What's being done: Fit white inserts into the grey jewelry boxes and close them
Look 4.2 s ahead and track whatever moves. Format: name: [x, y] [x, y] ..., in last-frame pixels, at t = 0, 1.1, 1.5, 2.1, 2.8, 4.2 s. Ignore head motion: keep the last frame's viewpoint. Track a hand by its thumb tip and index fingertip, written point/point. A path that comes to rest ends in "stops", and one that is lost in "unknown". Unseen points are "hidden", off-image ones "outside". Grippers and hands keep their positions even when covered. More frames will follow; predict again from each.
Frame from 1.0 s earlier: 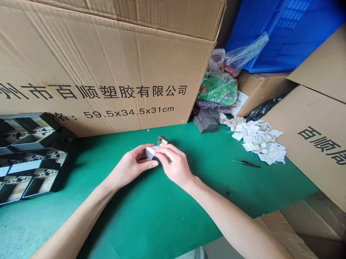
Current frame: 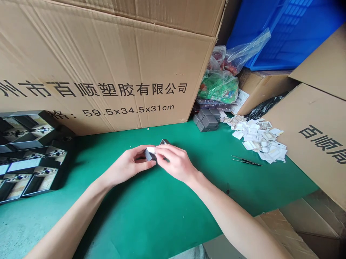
left hand: [156, 162]/[158, 150] [156, 163]/[158, 149] [156, 162]/[158, 149] [154, 157]/[158, 149] [154, 155]/[156, 149] [151, 152]/[151, 144]

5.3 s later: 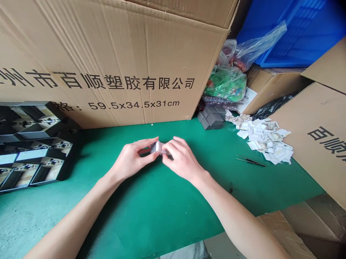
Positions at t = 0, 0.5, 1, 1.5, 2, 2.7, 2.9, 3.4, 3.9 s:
grey hinged jewelry box: [157, 150] [158, 148] [158, 147] [157, 150] [157, 155] [168, 168] [167, 173] [162, 173] [161, 156]
white box insert: [158, 147] [159, 146] [158, 146] [157, 145] [157, 151] [165, 161] [165, 166] [163, 163] [162, 147]
left hand: [160, 153]/[159, 139] [161, 152]/[159, 139] [160, 151]/[158, 139] [157, 147]/[155, 137] [156, 147]/[157, 143] [164, 161]/[165, 156] [164, 161]/[166, 159] [162, 156]/[164, 155] [154, 150]/[162, 138]
right hand: [166, 153]/[163, 155] [166, 152]/[163, 155] [165, 150]/[163, 155] [165, 153]/[159, 155] [163, 154]/[158, 156] [168, 170]/[158, 154] [171, 173]/[160, 159] [159, 172]/[154, 155] [162, 151]/[158, 144]

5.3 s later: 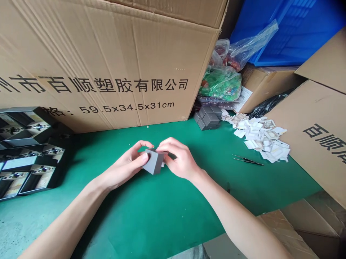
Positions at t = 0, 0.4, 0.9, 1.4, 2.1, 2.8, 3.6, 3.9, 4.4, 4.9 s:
grey hinged jewelry box: [154, 162] [157, 149] [158, 149] [151, 149] [151, 150] [153, 149] [152, 145] [151, 144] [154, 146] [149, 142]
white box insert: [163, 160] [158, 155] [157, 155] [152, 155] [152, 156] [153, 156] [153, 148] [151, 147] [153, 150] [159, 141]
left hand: [148, 154]/[153, 149] [145, 148]/[159, 148] [154, 155]/[158, 146] [151, 148]/[157, 144] [151, 147]/[157, 144] [152, 146]/[158, 144] [149, 144]/[154, 145] [147, 143]/[153, 140] [152, 146]/[155, 141] [145, 141]/[151, 141]
right hand: [160, 154]/[156, 156] [159, 147]/[162, 150] [159, 147]/[164, 149] [156, 148]/[157, 148] [157, 148]/[158, 151] [157, 147]/[157, 142] [160, 144]/[164, 138] [159, 149]/[154, 143] [161, 148]/[156, 149] [170, 140]/[166, 140]

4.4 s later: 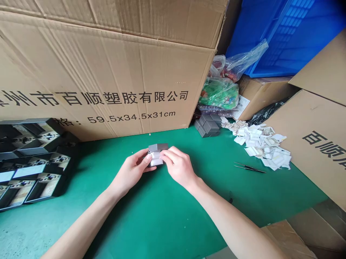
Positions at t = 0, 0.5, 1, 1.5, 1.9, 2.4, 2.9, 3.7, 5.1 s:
white box insert: [156, 158] [161, 149] [161, 147] [157, 153] [157, 155] [160, 154] [166, 151] [163, 154] [162, 157]
left hand: [156, 154]/[157, 149] [148, 149]/[154, 149] [150, 152]/[152, 150] [153, 156]/[158, 151] [150, 153]/[157, 150] [156, 158]/[155, 155] [157, 158]/[155, 155] [159, 162]/[159, 149] [159, 164]/[159, 150]
right hand: [163, 155]/[159, 156] [172, 147]/[169, 148] [172, 150]/[168, 146] [167, 154]/[161, 152] [165, 155]/[160, 153] [157, 162]/[162, 150] [163, 156]/[169, 147] [160, 160]/[164, 150] [161, 165]/[162, 157]

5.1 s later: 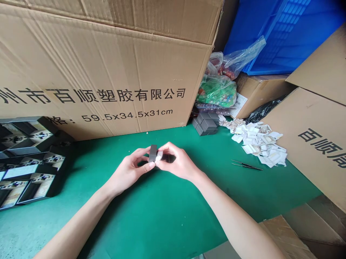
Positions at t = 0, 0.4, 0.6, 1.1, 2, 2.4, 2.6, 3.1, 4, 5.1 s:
left hand: [156, 163]/[156, 149] [156, 164]/[156, 149] [157, 164]/[157, 148] [157, 164]/[157, 149] [156, 163]/[155, 150] [157, 164]/[156, 151] [157, 165]/[156, 151] [157, 169]/[157, 155] [156, 164]/[155, 148] [154, 161]/[160, 155]
right hand: [158, 164]/[159, 156] [158, 163]/[160, 157] [158, 160]/[163, 152] [158, 158]/[163, 151] [155, 162]/[157, 151] [155, 165]/[160, 153] [155, 165]/[159, 153] [156, 168]/[155, 152] [155, 163]/[158, 151] [159, 156]/[153, 156]

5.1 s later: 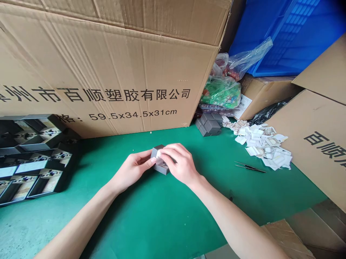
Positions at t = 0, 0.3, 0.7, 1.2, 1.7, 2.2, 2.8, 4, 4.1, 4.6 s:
left hand: [158, 159]/[164, 154] [158, 160]/[164, 156] [158, 161]/[163, 157] [158, 160]/[163, 159] [158, 159]/[162, 158] [155, 154]/[160, 144] [158, 159]/[157, 142] [159, 161]/[158, 146] stops
right hand: [163, 155]/[157, 155] [165, 155]/[157, 155] [165, 155]/[158, 156] [165, 156]/[158, 156] [168, 154]/[158, 155] [163, 151]/[165, 152] [162, 151]/[162, 151] stops

